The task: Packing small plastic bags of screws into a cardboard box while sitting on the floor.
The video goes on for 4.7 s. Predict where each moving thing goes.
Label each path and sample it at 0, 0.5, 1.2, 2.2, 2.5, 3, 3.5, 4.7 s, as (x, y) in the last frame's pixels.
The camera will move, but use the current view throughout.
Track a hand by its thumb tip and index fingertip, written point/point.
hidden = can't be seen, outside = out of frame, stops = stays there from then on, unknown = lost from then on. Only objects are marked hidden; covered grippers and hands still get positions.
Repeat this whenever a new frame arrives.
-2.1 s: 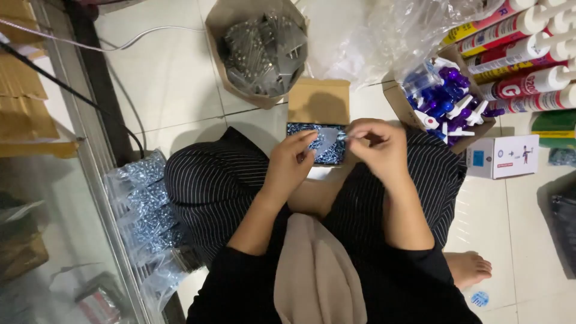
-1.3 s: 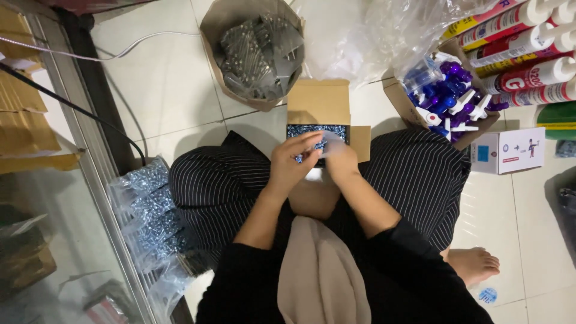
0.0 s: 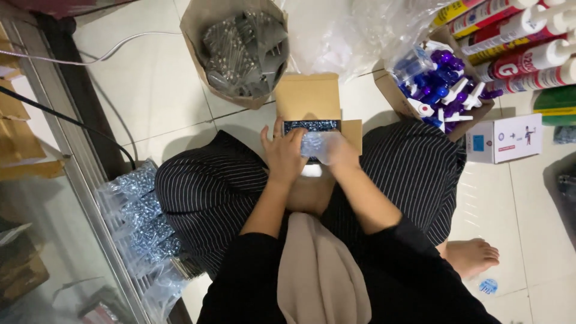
small clear plastic bag of blue screws: (316, 145) (315, 143) (304, 142) (294, 133) (295, 134) (303, 137) (296, 135) (297, 135)
left hand: (303, 146)/(305, 133) (302, 155)/(298, 138) (315, 156)/(293, 126) (303, 143)/(287, 120) (305, 143)/(286, 119) (306, 144)/(294, 123) (303, 144)/(288, 120) (301, 145)/(288, 120)
right hand: (329, 143)/(331, 133) (327, 152)/(329, 154) (321, 149)/(324, 144) (301, 161)/(309, 143) (307, 150)/(307, 146) (315, 148)/(302, 134) (301, 152)/(307, 147) (303, 167)/(312, 143)

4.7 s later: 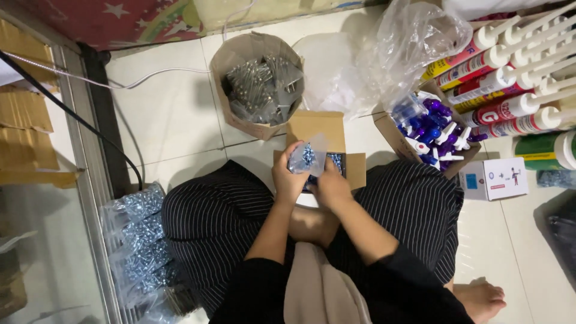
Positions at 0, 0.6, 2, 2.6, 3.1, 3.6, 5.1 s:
right hand: (311, 189)/(319, 167) (305, 176)/(310, 171) (325, 155)/(319, 145) (308, 164)/(311, 163) (317, 172)/(318, 174) (332, 151)/(331, 148) (346, 154)/(343, 144)

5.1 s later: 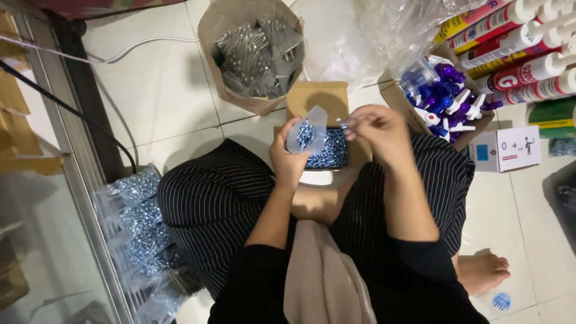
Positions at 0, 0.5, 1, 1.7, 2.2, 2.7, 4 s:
small clear plastic bag of blue screws: (306, 133) (296, 130) (292, 134) (293, 133) (303, 135) (315, 137) (314, 135)
left hand: (316, 147)/(294, 118) (308, 138)/(285, 114) (307, 141)/(284, 117) (306, 141)/(284, 117) (313, 143)/(294, 118) (318, 145)/(304, 120) (319, 144)/(303, 120)
right hand: (355, 129)/(351, 119) (332, 134)/(324, 136) (294, 190)/(294, 187) (310, 146)/(309, 139) (314, 147)/(313, 139) (329, 131)/(340, 105) (347, 133)/(346, 123)

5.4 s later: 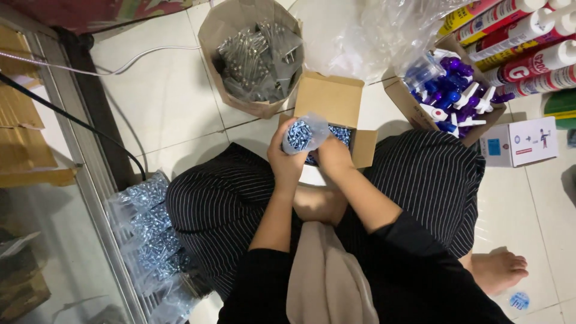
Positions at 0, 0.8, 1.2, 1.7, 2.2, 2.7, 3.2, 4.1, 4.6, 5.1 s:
left hand: (311, 141)/(292, 118) (317, 144)/(299, 121) (316, 143)/(297, 118) (315, 143)/(289, 118) (321, 146)/(299, 121) (321, 147)/(296, 123) (316, 143)/(291, 121) (325, 148)/(299, 124) (323, 146)/(298, 122) (318, 143)/(295, 123)
right hand: (315, 151)/(316, 145) (327, 140)/(321, 132) (324, 142)/(326, 126) (312, 150)/(312, 149) (335, 133)/(340, 119) (321, 153)/(314, 141) (314, 144)/(310, 136) (335, 143)/(323, 139) (360, 104)/(357, 100) (315, 150)/(317, 149)

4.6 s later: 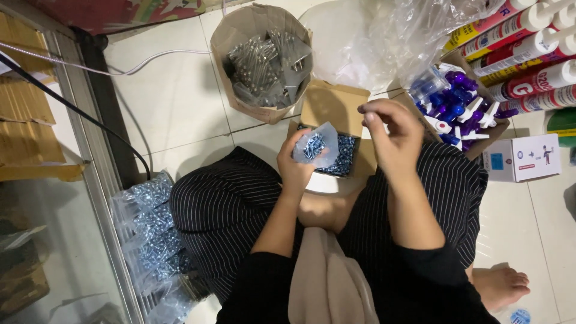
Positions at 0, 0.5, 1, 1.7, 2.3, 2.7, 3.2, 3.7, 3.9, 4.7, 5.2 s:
small clear plastic bag of blue screws: (315, 146) (309, 144) (315, 146) (312, 147) (308, 146) (319, 148) (307, 147) (279, 154) (259, 155) (233, 148) (249, 144)
open cardboard box of blue screws: (331, 140) (331, 140) (331, 140) (331, 140) (331, 140) (331, 140) (331, 140) (331, 140) (331, 140) (339, 145) (345, 143)
left hand: (328, 153)/(305, 128) (323, 150)/(301, 130) (326, 154)/(305, 129) (328, 154)/(304, 129) (323, 154)/(300, 130) (331, 154)/(309, 130) (322, 151)/(301, 129) (306, 141)/(277, 130) (283, 144)/(259, 135) (261, 130)/(227, 126) (275, 125)/(245, 124)
right hand: (368, 113)/(364, 109) (320, 157)/(322, 156) (349, 142)/(352, 132) (344, 126)/(347, 120) (325, 158)/(324, 159) (361, 138)/(368, 133) (351, 119)/(348, 109) (294, 116)/(294, 111) (286, 117)/(294, 108) (327, 126)/(325, 127) (292, 126)/(295, 124)

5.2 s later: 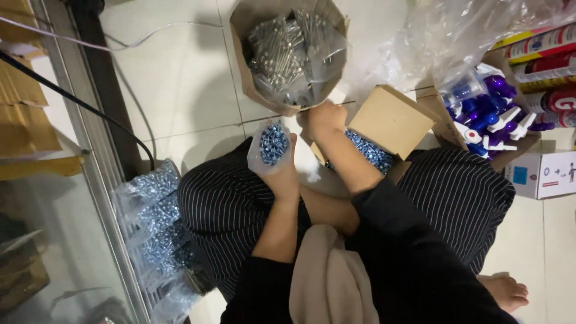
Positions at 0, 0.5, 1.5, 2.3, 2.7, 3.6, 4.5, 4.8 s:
small clear plastic bag of blue screws: (271, 147) (318, 141) (326, 151) (361, 174) (359, 168) (327, 159) (336, 149) (315, 141)
left hand: (301, 128)/(268, 125) (334, 144)/(307, 125) (342, 155)/(320, 135) (377, 185)/(364, 157) (372, 179)/(360, 152) (347, 160)/(325, 143) (348, 158)/(330, 135) (337, 147)/(312, 135)
right hand: (312, 121)/(315, 119) (370, 101)/(371, 95) (346, 162)/(342, 149) (430, 215)/(427, 216) (410, 174)/(416, 155) (343, 156)/(339, 152) (400, 134)/(396, 129) (336, 172)/(335, 148)

